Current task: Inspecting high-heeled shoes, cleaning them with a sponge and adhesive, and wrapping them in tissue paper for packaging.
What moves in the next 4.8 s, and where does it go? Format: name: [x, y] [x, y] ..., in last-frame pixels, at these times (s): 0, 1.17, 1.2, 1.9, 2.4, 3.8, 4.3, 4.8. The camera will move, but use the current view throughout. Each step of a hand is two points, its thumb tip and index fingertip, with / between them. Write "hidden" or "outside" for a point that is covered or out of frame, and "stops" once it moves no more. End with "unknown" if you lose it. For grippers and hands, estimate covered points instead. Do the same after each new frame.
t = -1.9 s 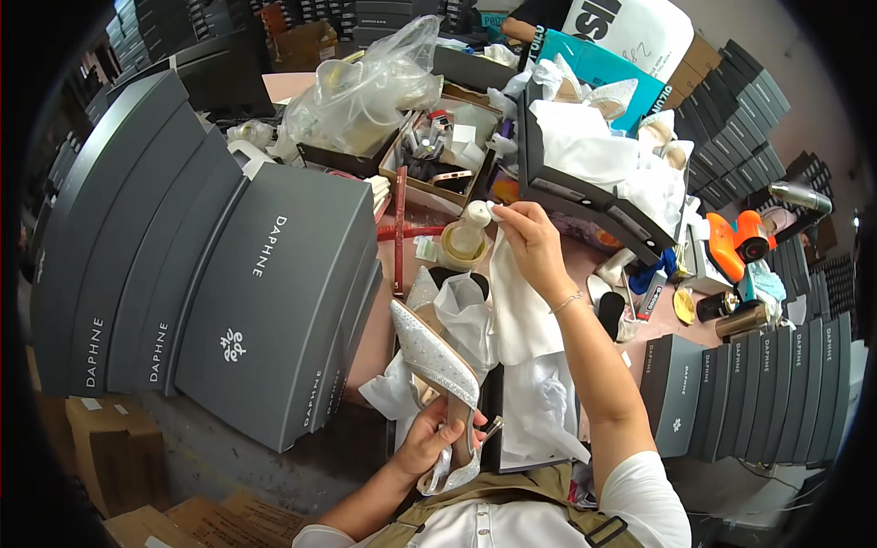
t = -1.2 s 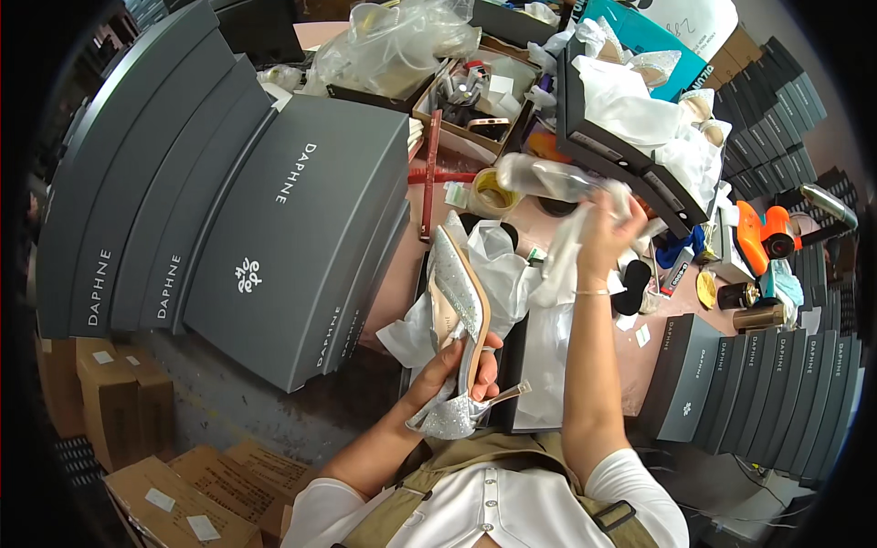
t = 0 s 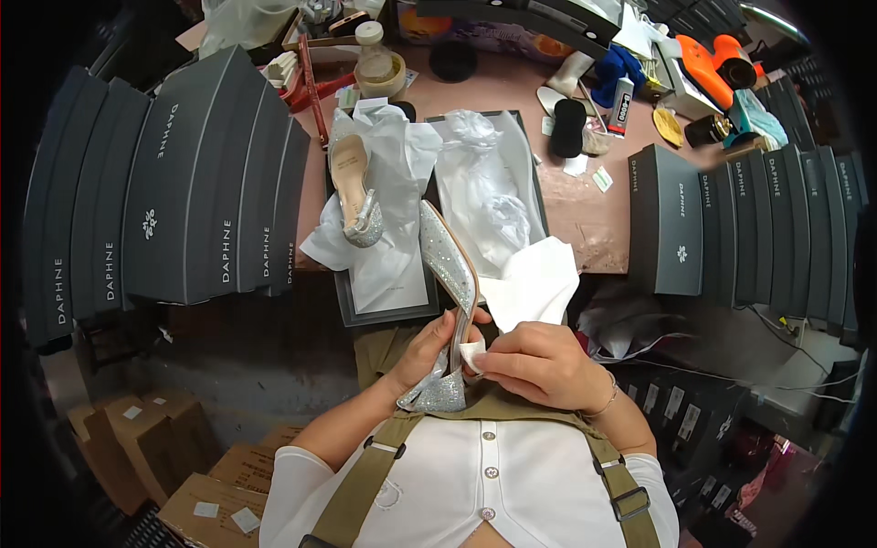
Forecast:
silver glitter high-heeled shoe: [454, 301] [454, 306] [455, 307] [440, 239] [473, 273] [507, 295] [497, 299] [503, 302]
white cleaning cloth: [532, 285] [546, 283] [548, 283] [555, 270] [534, 308] [543, 303] [546, 300] [554, 297]
left hand: [443, 310]/[484, 319] [439, 312]/[477, 337] [436, 311]/[476, 336] [441, 264]/[459, 239] [454, 286]/[474, 255] [495, 284]/[480, 266] [500, 313]/[497, 283] [504, 312]/[498, 284]
right hand: [495, 376]/[485, 359] [497, 334]/[498, 326] [499, 335]/[501, 327] [501, 276]/[499, 273] [552, 279]/[546, 274] [508, 349]/[508, 338] [525, 352]/[527, 344] [519, 364]/[523, 356]

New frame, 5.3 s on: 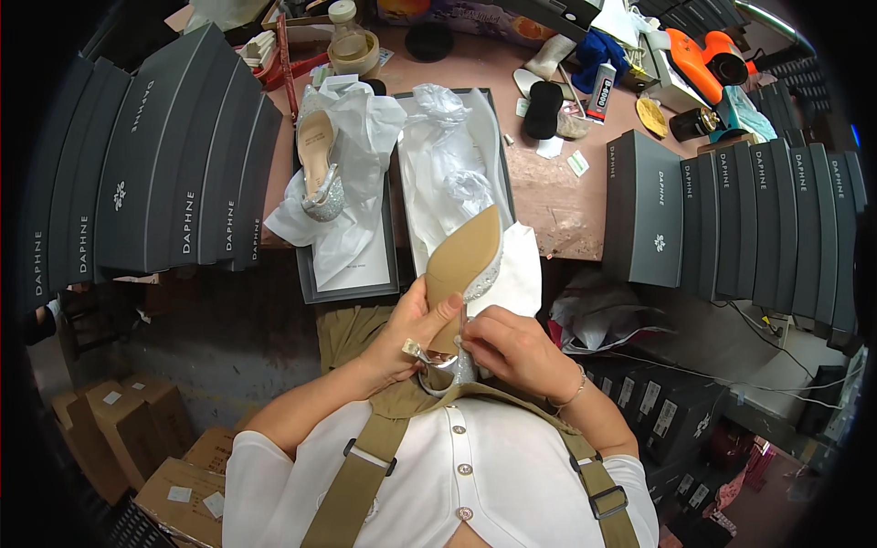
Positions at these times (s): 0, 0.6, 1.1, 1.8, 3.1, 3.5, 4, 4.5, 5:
silver glitter high-heeled shoe: [456, 290] [457, 292] [451, 282] [417, 246] [333, 193] [336, 196] [341, 229] [420, 274] [437, 283]
white cleaning cloth: [515, 274] [516, 275] [511, 277] [474, 277] [419, 72] [430, 83] [412, 80] [477, 256] [489, 266]
clear plastic bottle with white cap: [348, 34] [348, 34] [348, 34] [348, 34] [389, 21] [403, 25] [352, 39] stops
left hand: [459, 295]/[462, 286] [458, 291]/[463, 281] [442, 286]/[451, 266] [400, 251]/[417, 230] [306, 209]/[339, 188] [310, 215]/[345, 194] [318, 240]/[354, 228] [410, 275]/[427, 260] [435, 287]/[443, 272]
right hand: [472, 347]/[472, 335] [474, 351]/[468, 338] [495, 338]/[496, 327] [492, 283]/[486, 266] [428, 4]/outside [446, 10]/[468, 6] [385, 5]/[393, 4] [462, 348]/[455, 335] [459, 352]/[457, 335]

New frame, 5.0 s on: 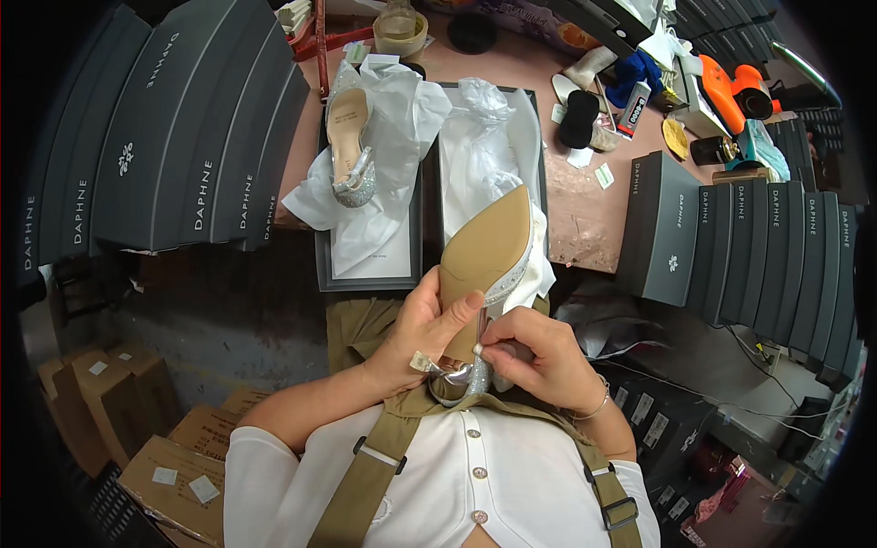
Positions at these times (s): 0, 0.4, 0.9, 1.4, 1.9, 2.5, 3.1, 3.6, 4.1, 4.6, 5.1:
right hand: [491, 357]/[492, 340] [489, 348]/[488, 337] [491, 360]/[487, 348] [488, 359]/[488, 347] [503, 356]/[503, 346] [491, 367]/[487, 356] [491, 362]/[489, 349] [487, 351]/[490, 340] [483, 356]/[484, 346] [502, 336]/[502, 320] [485, 358]/[481, 347]

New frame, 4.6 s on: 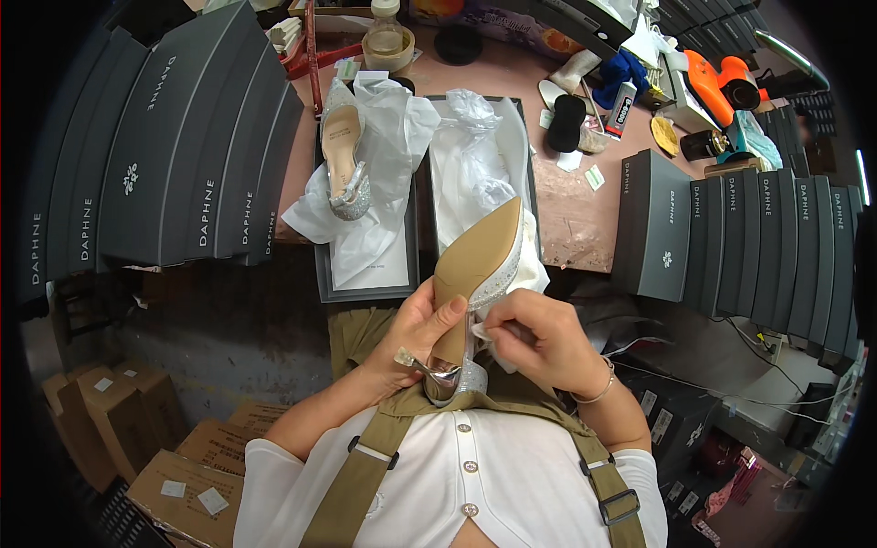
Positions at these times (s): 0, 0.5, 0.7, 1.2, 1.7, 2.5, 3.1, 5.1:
silver glitter high-heeled shoe: [466, 290] [466, 292] [468, 295] [464, 296] [465, 288] [468, 293] [463, 285] [503, 158]
white cleaning cloth: [528, 271] [527, 271] [529, 273] [524, 265] [525, 270] [527, 276] [525, 271] [389, 5]
left hand: [461, 294]/[470, 279] [463, 298]/[470, 283] [465, 299]/[473, 281] [462, 296]/[470, 283] [453, 294]/[465, 277] [462, 298]/[472, 282] [449, 298]/[465, 279] [314, 181]/[316, 175]
right hand: [497, 337]/[495, 322] [481, 359]/[477, 349] [480, 355]/[480, 344] [479, 354]/[479, 342] [505, 333]/[505, 322] [477, 361]/[476, 350] [473, 360]/[467, 351] [503, 215]/[511, 209]

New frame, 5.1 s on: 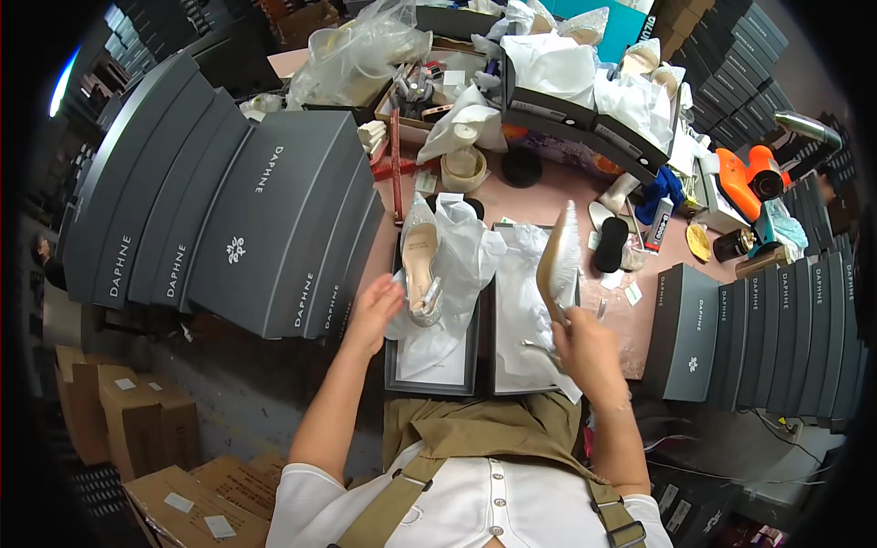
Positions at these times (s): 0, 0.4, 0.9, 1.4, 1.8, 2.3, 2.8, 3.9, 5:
silver glitter high-heeled shoe: [559, 285] [526, 288] [540, 287] [552, 367] [546, 372] [541, 369] [549, 374] [535, 368] [565, 363]
silver glitter high-heeled shoe: [419, 260] [416, 259] [461, 307] [474, 359] [467, 360] [459, 358] [444, 359] [457, 367] [474, 365]
left hand: [397, 282]/[397, 275] [412, 287]/[417, 275] [453, 343]/[456, 326] [464, 380]/[465, 357] [458, 383]/[454, 361] [448, 384]/[446, 359] [437, 382]/[434, 359] [436, 385]/[449, 385] [472, 384]/[504, 389]
right hand: [555, 334]/[562, 329] [539, 322]/[545, 304] [532, 316]/[541, 289] [549, 397]/[567, 352] [544, 400]/[566, 357] [537, 404]/[571, 359] [544, 400]/[587, 359] [542, 401]/[538, 360] [586, 381]/[529, 365]

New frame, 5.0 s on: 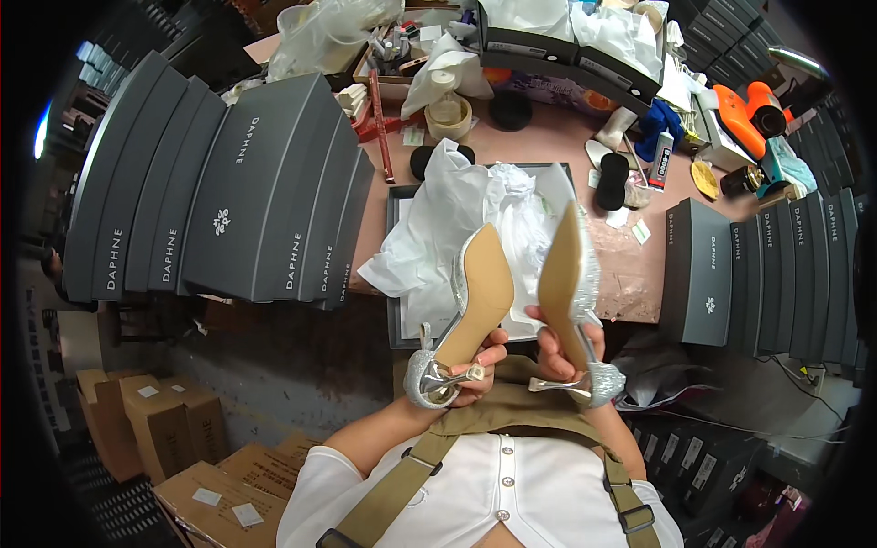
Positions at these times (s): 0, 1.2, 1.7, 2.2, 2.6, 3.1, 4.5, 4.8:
silver glitter high-heeled shoe: [570, 304] [588, 324] [581, 316] [579, 311] [569, 302] [635, 251] [627, 257] [627, 257]
silver glitter high-heeled shoe: [470, 312] [499, 325] [508, 311] [505, 307] [442, 230] [410, 227] [432, 211] [432, 211]
white tissue paper sheet: [518, 226] [518, 226] [518, 226] [518, 226] [518, 226] [518, 226] [506, 286] [509, 293]
left hand: [472, 335]/[505, 336] [485, 342]/[524, 331] [503, 363]/[531, 344] [497, 377]/[524, 361] [447, 278]/[445, 278] [429, 249]/[423, 258] [490, 228]/[486, 214] [474, 241]/[486, 245]
right hand: [594, 322]/[532, 310] [616, 335]/[535, 323] [611, 333]/[533, 328] [598, 363]/[527, 348] [590, 347]/[523, 338] [630, 282]/[646, 287] [577, 338]/[583, 318] [547, 270]/[543, 280]

